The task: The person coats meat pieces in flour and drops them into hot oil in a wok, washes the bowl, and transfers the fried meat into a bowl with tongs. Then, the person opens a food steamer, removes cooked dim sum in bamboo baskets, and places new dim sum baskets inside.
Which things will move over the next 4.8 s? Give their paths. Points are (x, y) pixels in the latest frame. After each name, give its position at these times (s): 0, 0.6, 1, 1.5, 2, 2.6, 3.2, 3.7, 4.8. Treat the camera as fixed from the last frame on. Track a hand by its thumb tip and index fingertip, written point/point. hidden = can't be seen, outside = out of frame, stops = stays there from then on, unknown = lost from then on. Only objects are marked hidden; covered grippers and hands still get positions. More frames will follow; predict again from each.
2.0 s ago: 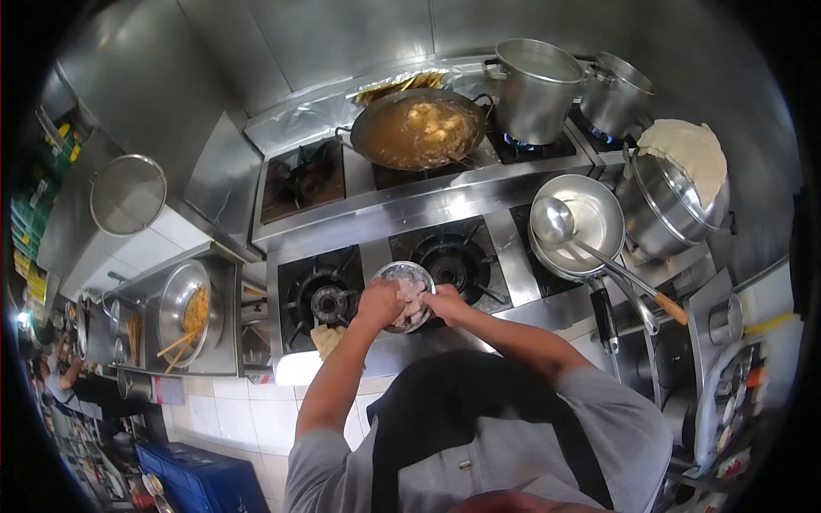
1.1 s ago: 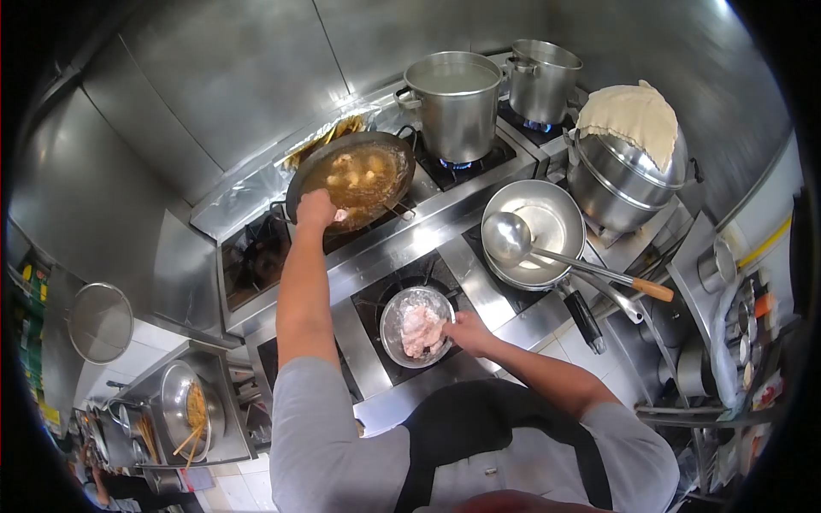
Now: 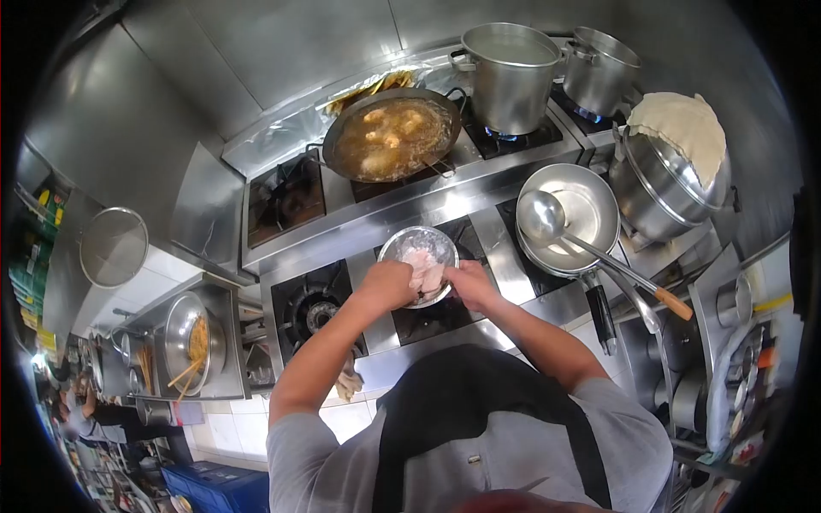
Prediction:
small steel bowl: (418, 265) (416, 262) (418, 264) (441, 283) (429, 271) (423, 281) (421, 270) (448, 280) (442, 278)
floured meat piece: (427, 277) (426, 273) (382, 197) (353, 149) hidden hidden hidden hidden hidden
floured meat piece: hidden hidden hidden hidden (444, 277) (422, 241) (399, 203) (363, 119) hidden
left hand: (410, 290)/(403, 282) (408, 291)/(401, 281) (379, 204)/(361, 203) (350, 141)/(338, 137) (445, 291)/(446, 272) (442, 296)/(443, 283) (395, 201)/(392, 202) (364, 121)/(359, 125) (399, 137)/(394, 134)
right hand: (444, 271)/(437, 273) (440, 267)/(435, 272) (441, 268)/(435, 269) (465, 289)/(462, 294) (453, 275)/(447, 280) (446, 282)/(444, 287) (445, 270)/(442, 274) (472, 286)/(472, 292) (467, 283)/(462, 287)

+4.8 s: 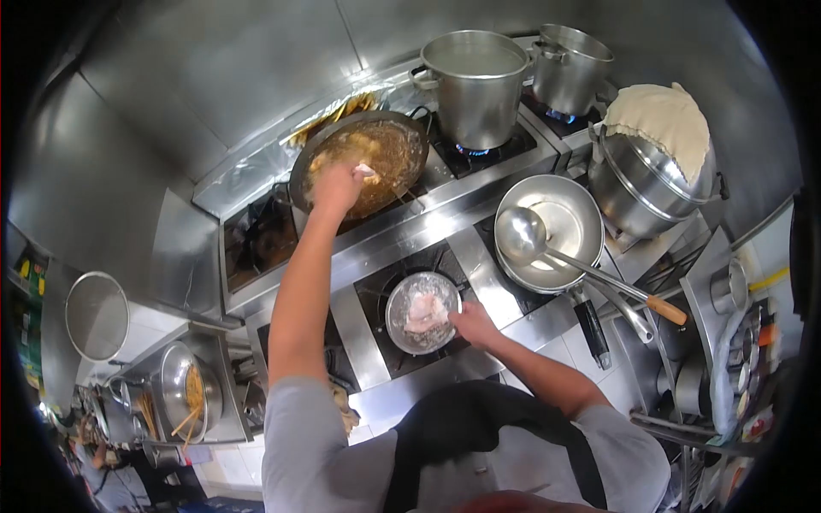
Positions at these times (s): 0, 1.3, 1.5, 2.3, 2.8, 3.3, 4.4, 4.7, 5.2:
small steel bowl: (423, 313) (411, 303) (423, 303) (423, 307) (415, 313) (429, 327) (159, 403) (147, 412) (170, 417)
floured meat piece: hidden (379, 252) (333, 165) hidden hidden hidden hidden hidden hidden
floured meat piece: hidden (420, 319) (420, 319) (420, 319) (398, 287) hidden hidden hidden hidden
left hand: (362, 174)/(357, 169) (386, 264)/(373, 256) (336, 170)/(327, 169) (372, 273)/(367, 266) (401, 297)/(390, 297) (354, 213)/(347, 203) (197, 500)/(198, 497) (168, 477)/(172, 475) (166, 422)/(169, 417)
right hand: (450, 316)/(445, 319) (439, 306)/(435, 309) (450, 306)/(449, 312) (452, 312)/(452, 316) (442, 315)/(440, 319) (455, 332)/(452, 334) (163, 397)/(163, 397) (146, 402)/(147, 402) (142, 388)/(144, 383)

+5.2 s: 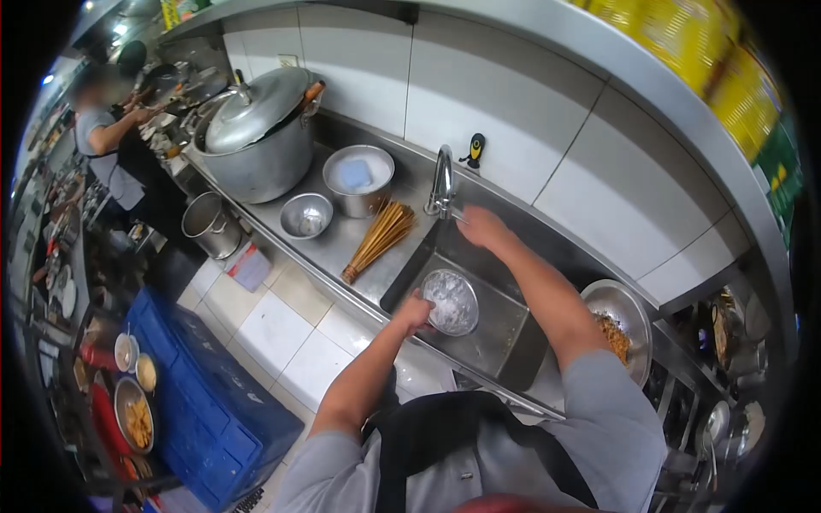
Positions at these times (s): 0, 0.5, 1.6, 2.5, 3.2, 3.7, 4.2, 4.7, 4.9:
small steel bowl: (449, 303) (439, 293) (460, 297) (455, 299) (467, 294) (454, 282) (450, 276) (487, 280) (468, 338)
chrome faucet handle: (455, 214) (453, 215) (448, 210) (448, 210) (448, 210) (448, 210) (448, 210) (453, 200) (455, 196)
left hand: (435, 302)/(426, 289) (423, 287)/(417, 279) (443, 277)/(445, 282) (445, 275)/(445, 259) (448, 269)/(441, 276) (459, 265)/(462, 261) (430, 281)/(429, 283) (445, 244)/(451, 243) (460, 189)/(468, 195)
right hand: (463, 225)/(470, 221) (450, 216)/(446, 215) (448, 290)/(451, 290) (466, 293)/(471, 292) (453, 292)/(454, 293) (470, 269)/(471, 260) (470, 283)/(469, 282) (499, 284)/(501, 281) (486, 328)/(489, 323)

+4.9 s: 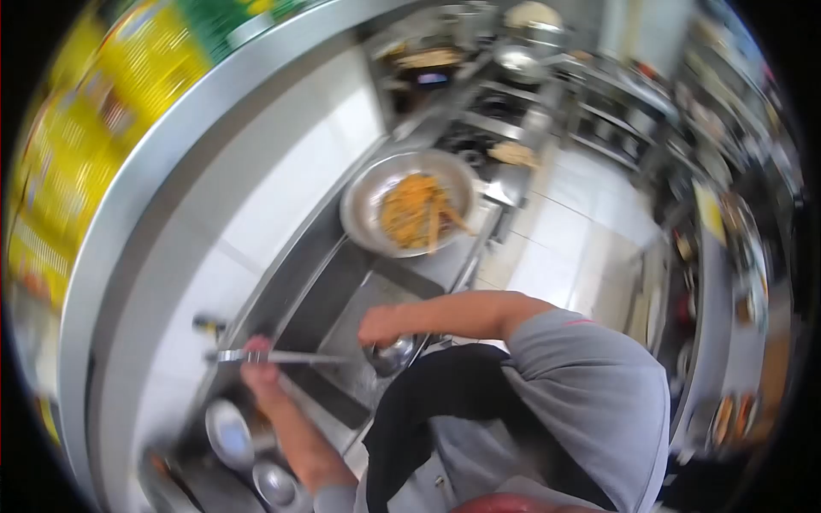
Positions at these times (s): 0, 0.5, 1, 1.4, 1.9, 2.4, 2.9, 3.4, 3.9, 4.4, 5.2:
small steel bowl: (390, 351) (412, 331) (631, 274) (705, 278) (745, 258) stops
beige rag: (513, 155) (513, 155) (513, 155) (513, 155) (513, 155) (513, 155) (513, 155) (513, 155) (513, 155) (513, 155) (528, 137)
left hand: (249, 345)/(256, 338) (255, 341)/(254, 339) (495, 262)/(486, 258) (565, 251)/(559, 250) (572, 210)/(568, 212) (602, 186)/(600, 188) (631, 161)/(630, 164) (575, 174)/(575, 176) (580, 183)/(576, 183) (582, 175)/(579, 180) (537, 129)/(535, 132)
right hand: (376, 338)/(371, 334) (441, 326)/(442, 320) (660, 282)/(657, 285) (717, 277)/(716, 278) (709, 223)/(706, 225) (664, 238)/(663, 243) (654, 176)/(653, 178) (641, 176)/(640, 181) (595, 132)/(593, 135) (548, 76)/(546, 81) (478, 50)/(478, 48)

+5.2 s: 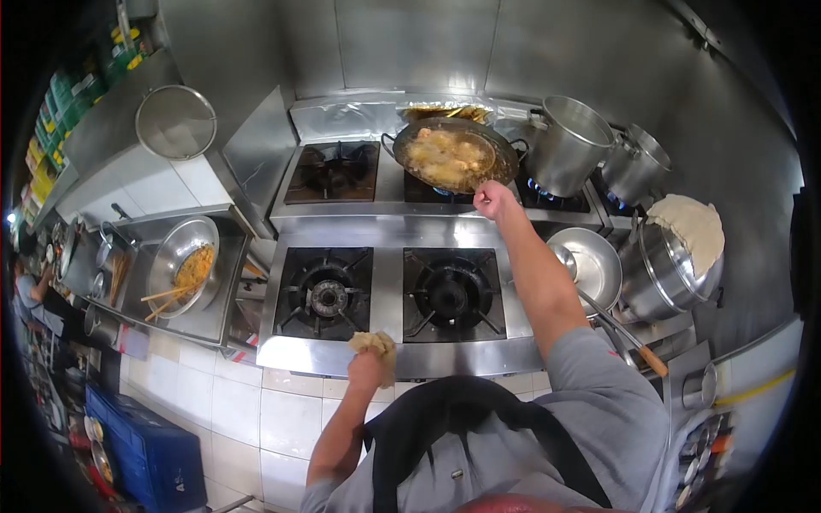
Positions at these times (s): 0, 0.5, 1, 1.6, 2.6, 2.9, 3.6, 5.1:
wire mesh skimmer: (470, 159) (480, 147) (481, 142) (478, 135) (476, 147) (468, 151) (481, 120) (183, 264)
left hand: (378, 359)/(374, 357) (387, 358)/(381, 348) (388, 360)/(381, 348) (387, 361)/(380, 349) (381, 364)/(376, 352) (381, 365)/(375, 353) (390, 502)/(389, 501) unknown
right hand: (476, 190)/(482, 187) (515, 196)/(513, 194) (517, 196)/(515, 197) (523, 196)/(522, 196) (520, 205)/(522, 208) (513, 208)/(515, 213) (497, 191)/(490, 193) (382, 426)/(378, 416)

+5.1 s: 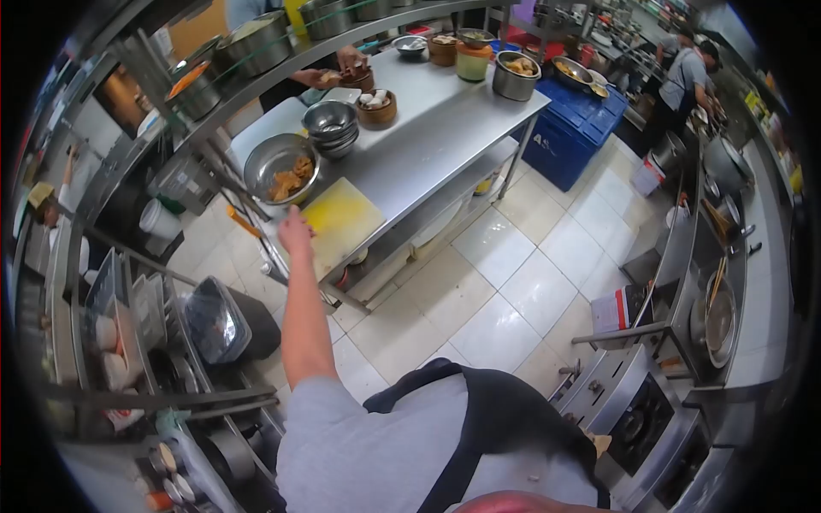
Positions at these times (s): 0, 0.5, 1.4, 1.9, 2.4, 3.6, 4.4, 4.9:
large steel bowl of fried meat: (281, 169) (321, 164) (393, 160) (370, 119) (370, 119) (486, 197) outside outside
metal tongs: hidden hidden (233, 183) (226, 185) (264, 111) (626, 500) outside outside

